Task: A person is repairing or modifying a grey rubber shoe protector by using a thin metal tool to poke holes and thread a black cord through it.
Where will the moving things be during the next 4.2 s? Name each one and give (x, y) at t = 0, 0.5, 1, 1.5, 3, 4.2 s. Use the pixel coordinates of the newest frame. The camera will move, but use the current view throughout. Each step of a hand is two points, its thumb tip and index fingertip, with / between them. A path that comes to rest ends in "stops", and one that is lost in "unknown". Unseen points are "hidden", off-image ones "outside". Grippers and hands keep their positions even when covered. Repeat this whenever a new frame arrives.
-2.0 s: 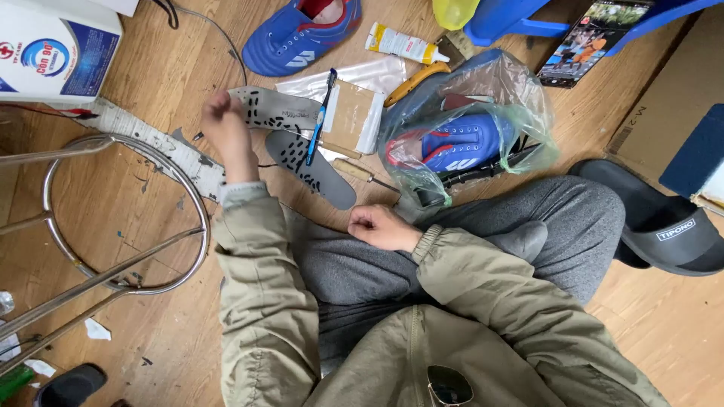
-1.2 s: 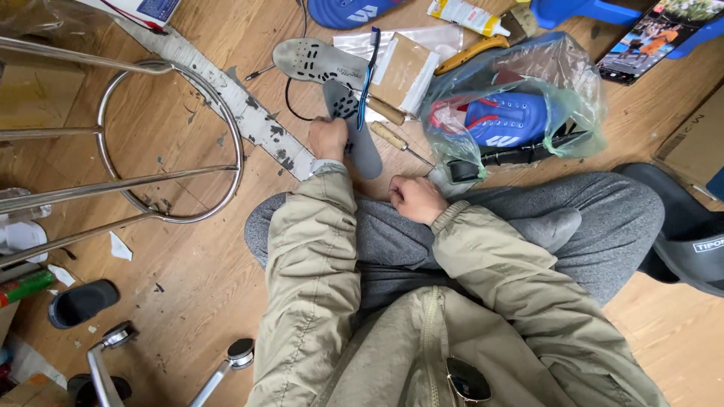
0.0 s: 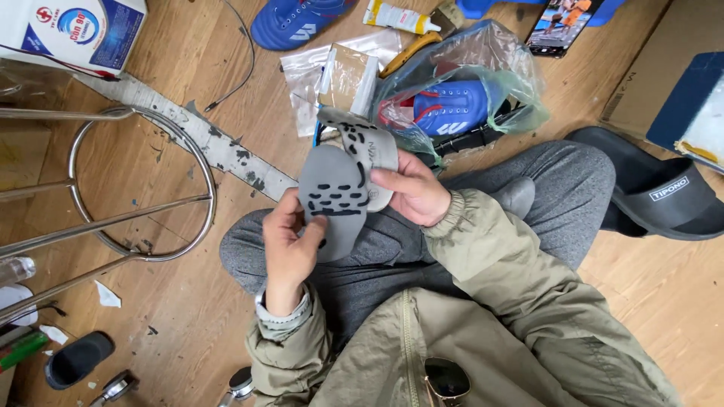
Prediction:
light grey insole with black cord: (369, 156) (442, 140) (421, 76) (398, 84) (316, 126) (187, 155)
dark grey insole with black cord: (333, 201) (375, 236) (409, 216) (356, 91) (340, 138) (244, 148)
small flat cardboard box: (348, 80) (348, 80) (348, 80) (348, 80) (348, 80) (334, 74)
left hand: (324, 220)/(326, 199) (365, 204)/(359, 196) (406, 215)/(408, 217) (343, 120)/(343, 105) (296, 129)/(283, 111) (164, 158)/(168, 140)
right hand: (377, 176)/(365, 157) (428, 184)/(432, 169) (408, 149)/(417, 120) (392, 112)/(387, 102) (414, 88)/(401, 76) (342, 108)/(340, 34)

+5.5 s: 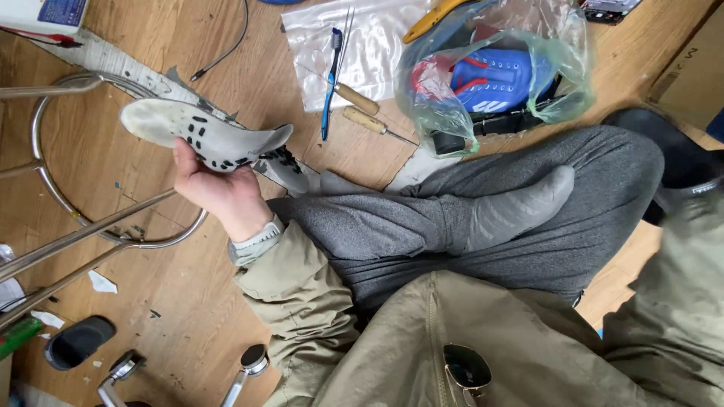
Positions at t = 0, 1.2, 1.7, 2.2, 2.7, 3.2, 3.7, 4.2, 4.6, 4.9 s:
light grey insole with black cord: (204, 133) (446, 205) (508, 299) outside (441, 300) (421, 109) (401, 55) (397, 74) (392, 79) (399, 72)
dark grey insole with black cord: (283, 170) hidden (437, 259) (495, 339) (425, 353) hidden hidden hidden hidden hidden
metal tweezers: (345, 40) hidden hidden (431, 111) (587, 235) (515, 81) (471, 40) (468, 34) (467, 51) (469, 27)
left hand: (174, 137)/(178, 126) (435, 187)/(427, 174) (499, 279)/(500, 271) (564, 396)/(555, 380) (413, 300)/(406, 281) (398, 137)/(387, 97) (376, 83)/(368, 42) (354, 92)/(367, 67) (358, 82)/(370, 72) (364, 81)/(373, 63)
right hand: (652, 110)/(644, 118) (336, 67)/(338, 63) (378, 90)/(384, 90) (439, 89)/(414, 83) (605, 265)/(543, 238) (510, 78)/(486, 85) (443, 44)/(435, 40) (447, 39)/(433, 46) (440, 55)/(429, 72) (457, 21)/(439, 30)

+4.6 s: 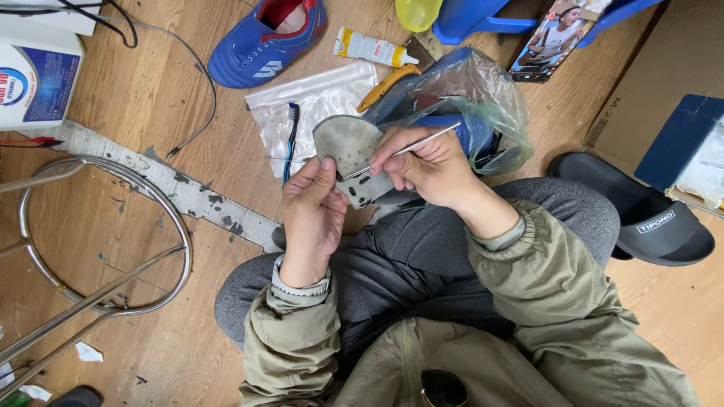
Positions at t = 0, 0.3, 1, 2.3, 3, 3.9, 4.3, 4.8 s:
light grey insole with black cord: (351, 161) (356, 156) (358, 156) (241, 153) (160, 186) (112, 206) (114, 204) (129, 195)
dark grey insole with black cord: hidden hidden hidden (317, 183) (271, 192) (236, 179) (225, 182) (239, 192)
metal tweezers: (402, 150) (403, 129) (398, 133) (439, 104) (511, 67) (397, 142) (400, 154) (403, 169)
green plastic bag with blue shoe: (458, 115) (458, 115) (458, 115) (458, 115) (458, 115) (435, 127) (436, 130) (424, 135)
left hand: (322, 166)/(332, 155) (326, 166)/(334, 149) (328, 164)/(331, 145) (205, 178)/(214, 171) (128, 226)/(128, 200) (89, 257)/(82, 222) (96, 246)/(95, 214) (107, 238)/(104, 207)
right hand: (380, 155)/(375, 165) (392, 126)/(380, 131) (382, 135)/(374, 141) (454, 98)/(440, 96) (528, 39)/(509, 50) (387, 166)/(398, 137) (433, 173)/(426, 169) (397, 179)/(393, 176)

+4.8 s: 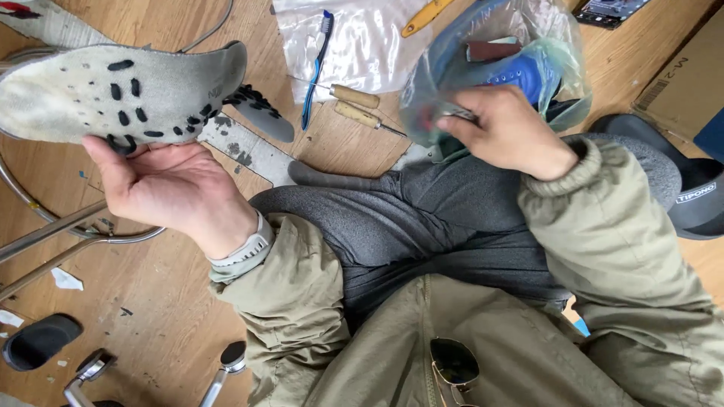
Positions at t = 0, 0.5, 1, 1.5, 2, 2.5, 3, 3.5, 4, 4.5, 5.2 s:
light grey insole with black cord: (122, 95) (180, 85) (227, 83) (302, 85) (348, 92) (364, 99) (392, 109) (390, 89) (394, 112) (386, 103) (396, 90)
dark grey insole with black cord: (260, 113) (310, 118) (327, 121) (355, 150) (376, 158) (375, 167) (405, 169) (394, 166) (406, 177) (395, 180) (408, 178)
metal tweezers: (458, 112) (469, 34) (454, 36) (459, 54) (411, 44) (428, 50) (454, 97) (414, 154) (449, 114) (429, 163) (425, 175)
reddish-brown sandpaper piece: (492, 50) (473, 51) (476, 29) (457, 82) (440, 118) (469, 69) (491, 36) (493, 59) (480, 52) (423, 90) (472, 66)
green plastic bag with blue shoe: (498, 70) (479, 79) (472, 77) (493, 73) stops
left hand: (93, 148)/(89, 106) (140, 123)/(144, 88) (182, 112)/(190, 101) (255, 104)/(259, 84) (313, 104)/(310, 80) (330, 112)/(328, 87) (354, 121)/(360, 95) (364, 121)/(370, 95) (353, 124)/(356, 96) (358, 119)/(356, 86) (378, 123)/(382, 89)
right hand: (448, 123)/(444, 118) (473, 68)/(480, 32) (465, 46)/(469, 30) (424, 75)/(428, 48) (404, 57)/(410, 52) (420, 53)/(409, 43) (475, 59)/(441, 48) (417, 98)/(394, 90) (452, 59)/(440, 50) (420, 121)/(405, 88) (409, 115)/(397, 106)

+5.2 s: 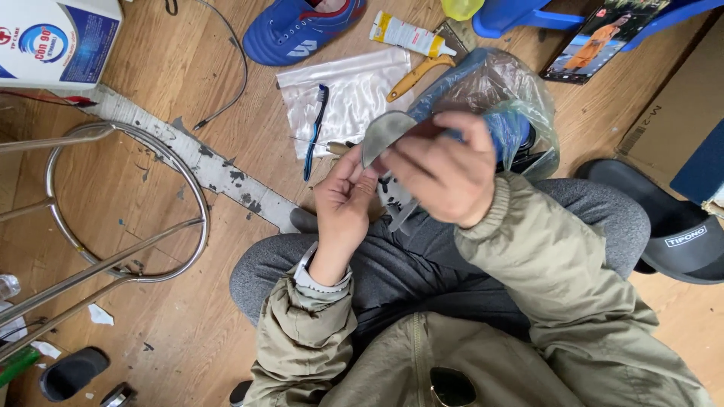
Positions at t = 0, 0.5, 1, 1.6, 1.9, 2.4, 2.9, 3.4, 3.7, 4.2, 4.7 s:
light grey insole with black cord: (386, 141) (395, 168) (391, 163) (339, 135) (374, 141) (388, 153) (387, 154) (397, 156) (395, 151) (395, 153) (406, 157)
dark grey insole with black cord: (399, 215) (388, 231) (389, 226) (370, 207) (386, 210) (409, 214) (412, 209) (416, 202) (420, 197) (400, 198) (418, 201)
metal tweezers: (405, 213) (423, 167) (432, 109) (451, 128) (463, 140) (450, 161) (438, 167) (443, 151) (463, 145) (458, 138) (452, 145)
reddish-brown sandpaper piece: (419, 132) (409, 122) (418, 105) (361, 107) stops
left hand: (371, 168)/(374, 141) (373, 171)/(372, 147) (355, 171)/(358, 142) (320, 161)/(307, 137) (354, 166)/(346, 142) (364, 174)/(362, 153) (372, 179)/(373, 153) (385, 183)/(388, 160) (374, 181)/(374, 158) (368, 179)/(375, 153) (381, 189)/(383, 162)
right hand: (388, 165)/(380, 157) (427, 130)/(414, 113) (429, 115)/(425, 100) (433, 57)/(407, 60) (466, 143)/(441, 129) (436, 169)/(425, 164) (407, 179)/(409, 169) (431, 156)/(431, 159) (441, 156)/(448, 151) (443, 139)/(443, 138) (440, 149)/(440, 152)

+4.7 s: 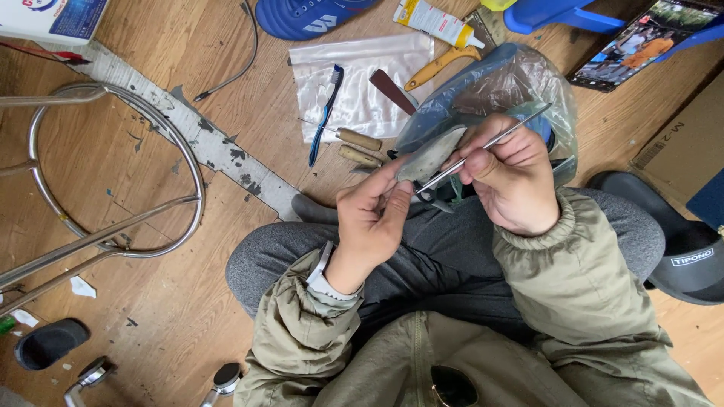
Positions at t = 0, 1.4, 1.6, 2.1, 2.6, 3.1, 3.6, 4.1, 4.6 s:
light grey insole with black cord: (432, 156) (440, 157) (433, 158) (428, 157) (417, 152) (425, 141) (432, 141) (429, 141) (426, 143)
dark grey insole with black cord: (441, 205) (440, 206) (444, 208) (431, 210) (424, 215) (430, 212) (429, 206) stops
metal tweezers: (484, 148) (487, 142) (490, 148) (486, 145) (471, 116) (483, 131) (496, 134) (502, 132) (487, 137)
left hand: (401, 187)/(407, 159) (405, 186)/(419, 159) (404, 188)/(412, 162) (400, 186)/(406, 157) (390, 182)/(395, 155) (394, 169)/(406, 140) (398, 173)/(407, 143) (396, 175)/(402, 139) (398, 174)/(406, 144)
right hand: (472, 151)/(469, 153) (469, 143)/(468, 144) (471, 150)/(474, 150) (470, 147)/(471, 147) (441, 136)/(448, 124) (451, 143)/(457, 133) (465, 137)/(476, 132) (465, 136)/(474, 132) (464, 145)/(471, 142)

